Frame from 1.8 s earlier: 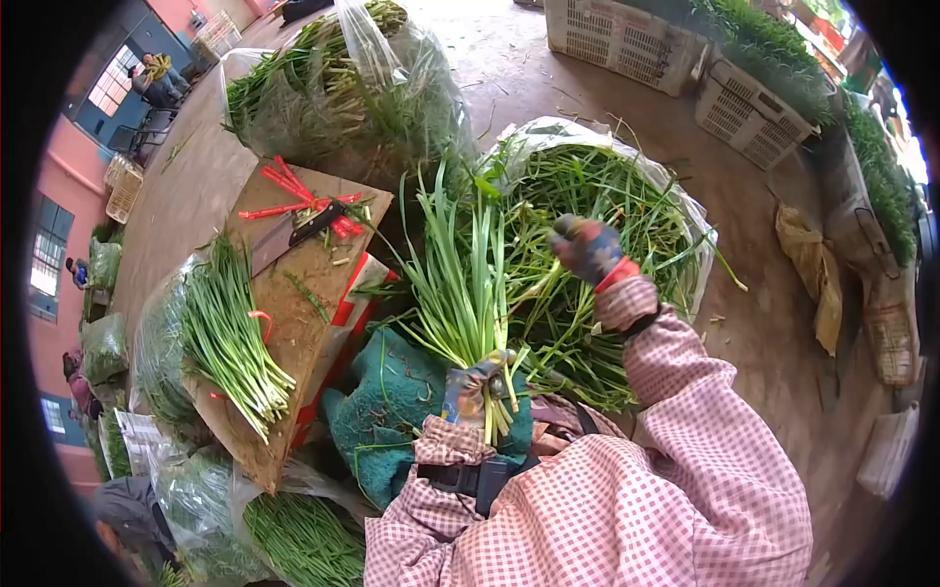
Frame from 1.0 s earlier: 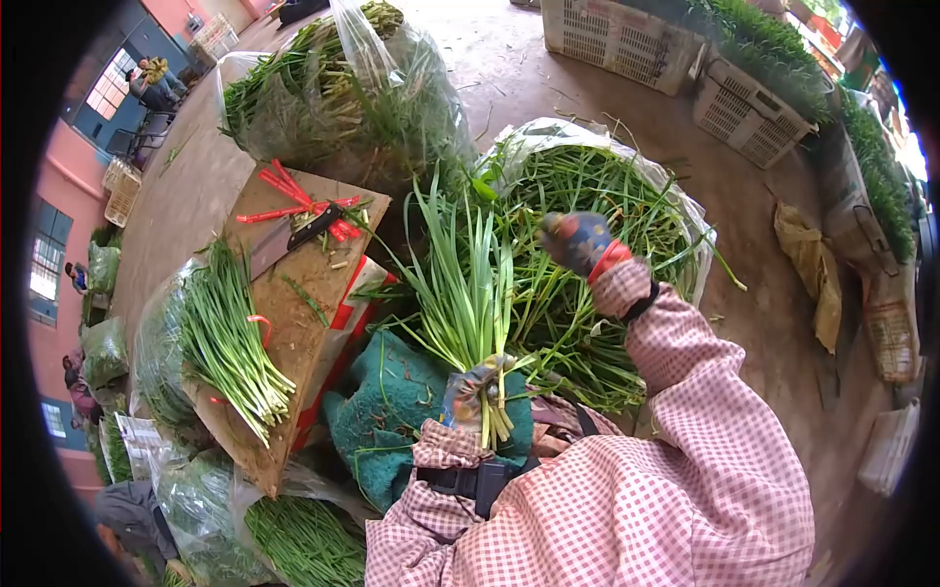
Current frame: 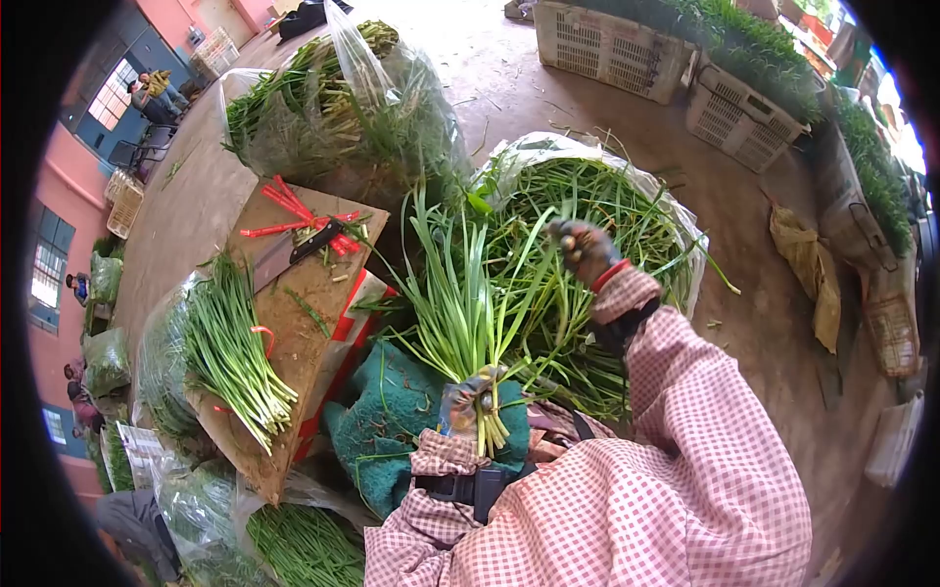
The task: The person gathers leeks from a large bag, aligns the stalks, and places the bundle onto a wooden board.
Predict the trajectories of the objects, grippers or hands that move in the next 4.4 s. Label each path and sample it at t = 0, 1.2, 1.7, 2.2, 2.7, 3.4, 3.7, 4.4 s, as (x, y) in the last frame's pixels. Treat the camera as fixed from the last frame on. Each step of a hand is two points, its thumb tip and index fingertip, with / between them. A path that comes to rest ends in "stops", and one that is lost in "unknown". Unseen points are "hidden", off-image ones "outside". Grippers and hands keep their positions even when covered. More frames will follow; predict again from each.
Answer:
bundle of cleaned leeks: (464, 316) (409, 319) (396, 334) (398, 331) (400, 324) (409, 324) (425, 304) (432, 344)
left hand: (478, 377)/(498, 368) (433, 377)/(447, 320) (429, 386)/(439, 351) (431, 380)/(435, 346) (430, 376)/(442, 338) (449, 367)/(454, 335) (476, 350)/(482, 323) (450, 437)/(466, 429)
right hand: (563, 227)/(555, 225) (568, 349)/(585, 354) (679, 282)/(664, 294) (537, 347)/(545, 358) (516, 328)/(519, 339) (646, 296)/(650, 285) (485, 442)/(468, 388) (437, 420)/(392, 398)

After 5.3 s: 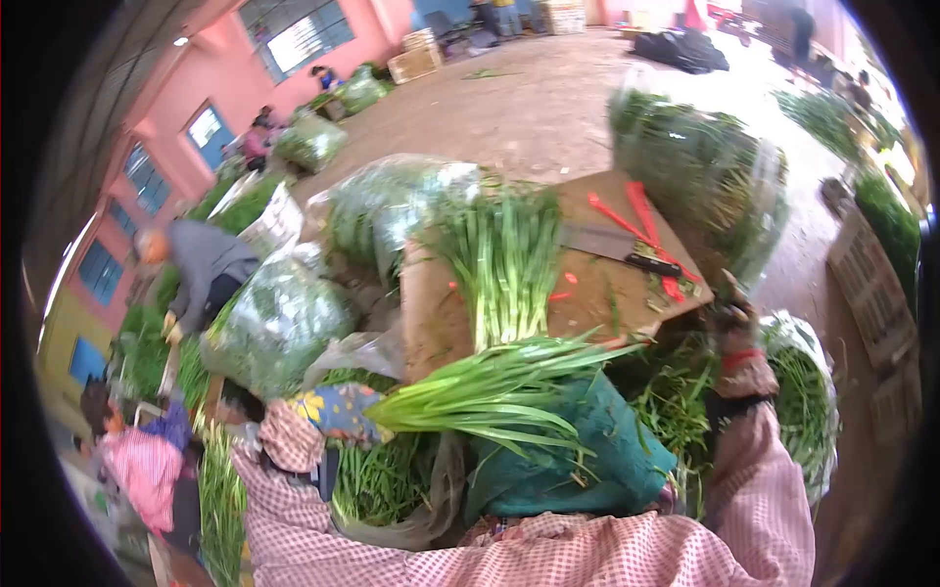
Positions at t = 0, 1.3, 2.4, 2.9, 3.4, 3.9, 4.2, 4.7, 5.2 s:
bundle of cleaned leeks: (477, 393) (480, 259) (476, 261) (480, 255) (474, 273) hidden hidden hidden hidden
left hand: (387, 431)/(395, 424) (495, 296)/(506, 300) (469, 298)/(449, 281) (496, 291)/(468, 269) (443, 301)/(445, 287) (460, 325)/(446, 311) (480, 320)/(472, 306) (524, 364)/(524, 358) (357, 486)/(335, 473)
right hand: (735, 292)/(726, 275) (678, 384)/(652, 389) (503, 309)/(521, 310) (551, 322)/(557, 331) (588, 370)/(593, 363) (562, 383)/(559, 368) (525, 376)/(523, 364) (519, 340)/(515, 312) (733, 461)/(730, 451)

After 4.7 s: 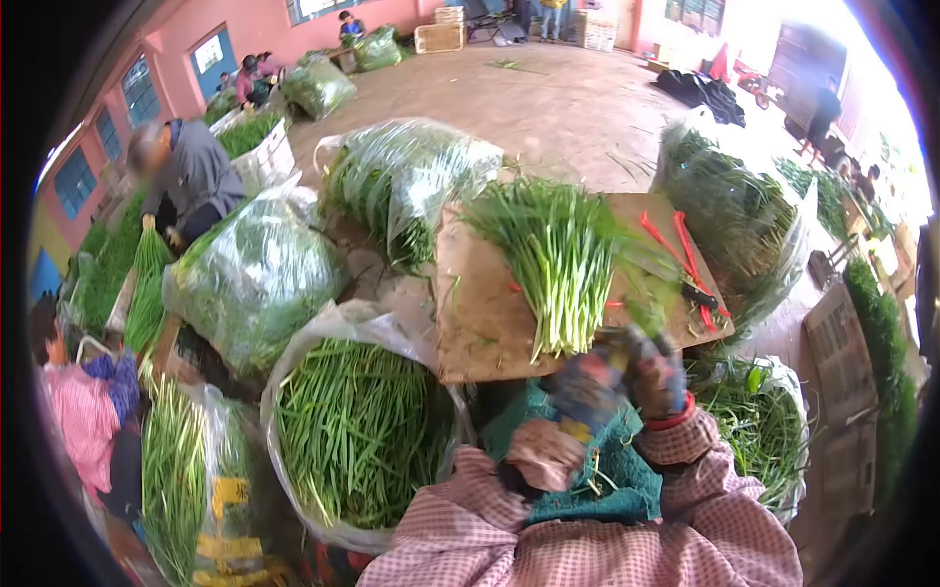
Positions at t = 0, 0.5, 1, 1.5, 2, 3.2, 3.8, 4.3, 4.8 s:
large armful of untrimmed leeks: hidden hidden hidden (360, 396) (362, 390) (324, 419) (489, 406) (800, 428) (777, 432)
left hand: (599, 368)/(598, 361) (363, 487)/(335, 470) (412, 411)/(373, 380) (417, 427)/(389, 395) (408, 397)/(374, 362) (351, 478)/(326, 443) (484, 488)/(456, 446) (744, 455)/(751, 440) (725, 441)/(756, 419)
right hand: (638, 343)/(630, 313) (745, 475)/(741, 467) (413, 409)/(400, 355) (394, 296)/(395, 298) (391, 300)/(394, 306) (395, 359)/(388, 329) (516, 436)/(506, 381) (819, 491)/(825, 444) (737, 518)/(744, 504)

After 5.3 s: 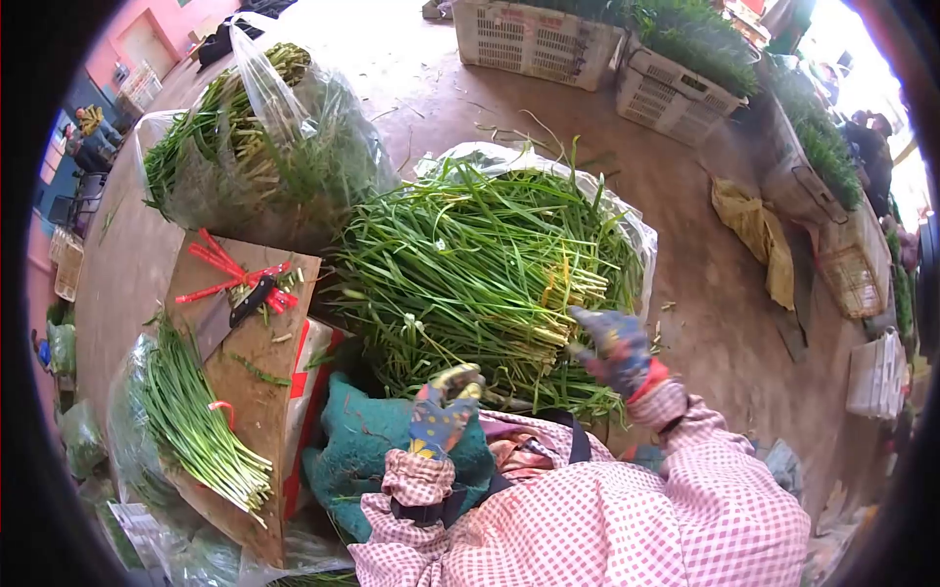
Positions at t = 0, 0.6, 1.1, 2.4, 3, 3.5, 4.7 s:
large armful of untrimmed leeks: (485, 279) (449, 275) (508, 259) stops
left hand: (476, 394)/(469, 369) (479, 332)/(473, 315) (461, 349)/(440, 340) (427, 394)/(425, 379) (464, 394)/(459, 376) (468, 395)/(461, 378) (385, 403)/(382, 374)
right hand: (584, 343)/(584, 315) (538, 306)/(513, 304) (592, 293)/(592, 283) (593, 371)/(612, 356) (555, 355)/(560, 364) (543, 318)/(537, 332) (532, 385)/(548, 392)

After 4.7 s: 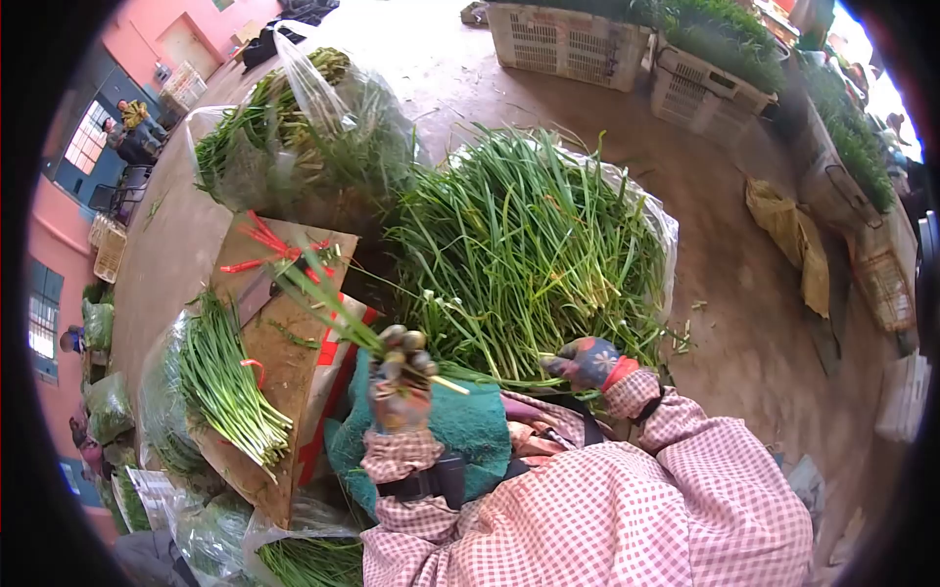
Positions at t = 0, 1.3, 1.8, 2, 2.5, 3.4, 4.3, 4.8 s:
small bunch of leeks: (352, 320) (314, 356) (371, 316) (394, 308) (393, 312) (354, 358) (416, 385) (402, 314)
left hand: (395, 354)/(395, 328) (367, 368)/(379, 344) (424, 352)/(422, 340) (422, 349)/(427, 338) (445, 351)/(437, 337) (402, 372)/(402, 358) (469, 470)/(488, 447) (461, 359)/(451, 343)
right hand: (545, 362)/(562, 373) (490, 376)/(510, 369) (501, 377)/(511, 371) (488, 396)/(498, 391) (489, 363)/(481, 360) (522, 364)/(509, 366) (532, 366)/(552, 364) (515, 380)/(532, 372)

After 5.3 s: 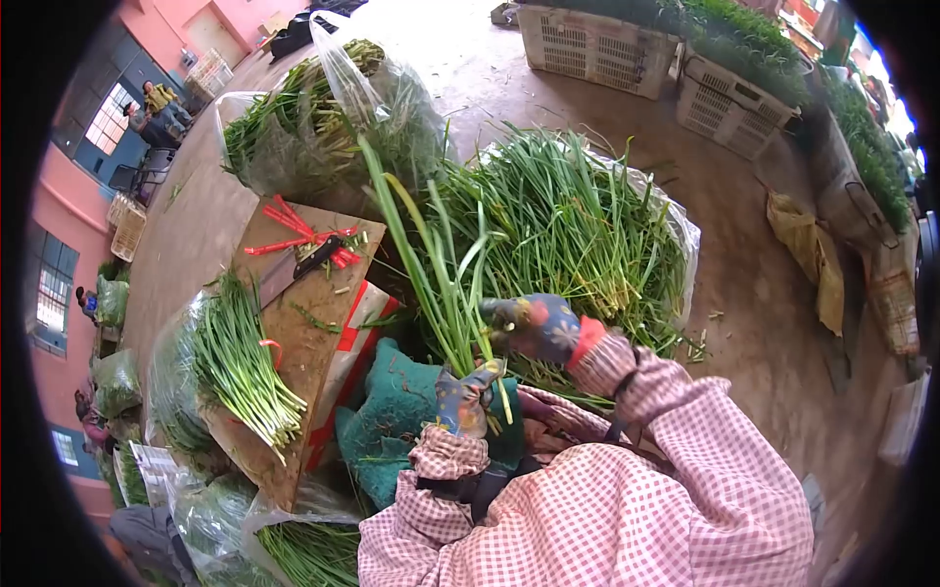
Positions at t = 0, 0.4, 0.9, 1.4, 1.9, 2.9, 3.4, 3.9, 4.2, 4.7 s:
small bunch of leeks: (452, 308) (440, 316) (338, 327) (397, 323) (423, 329) (402, 324) (403, 336) (428, 324) (464, 307) (397, 334)
left hand: (490, 370)/(481, 350) (478, 359)/(472, 346) (381, 342)/(371, 319) (433, 358)/(431, 346) (448, 348)/(469, 325) (464, 353)/(464, 339) (452, 356)/(455, 341) (470, 349)/(478, 335) (490, 352)/(498, 340) (443, 356)/(439, 334)
right hand: (503, 320)/(500, 299) (512, 335)/(507, 283) (549, 399)/(543, 389) (498, 352)/(500, 351) (582, 364)/(600, 363) (549, 384)/(545, 392) (606, 281)/(609, 283) (547, 371)/(550, 374) (529, 372)/(529, 384) (631, 360)/(638, 349)

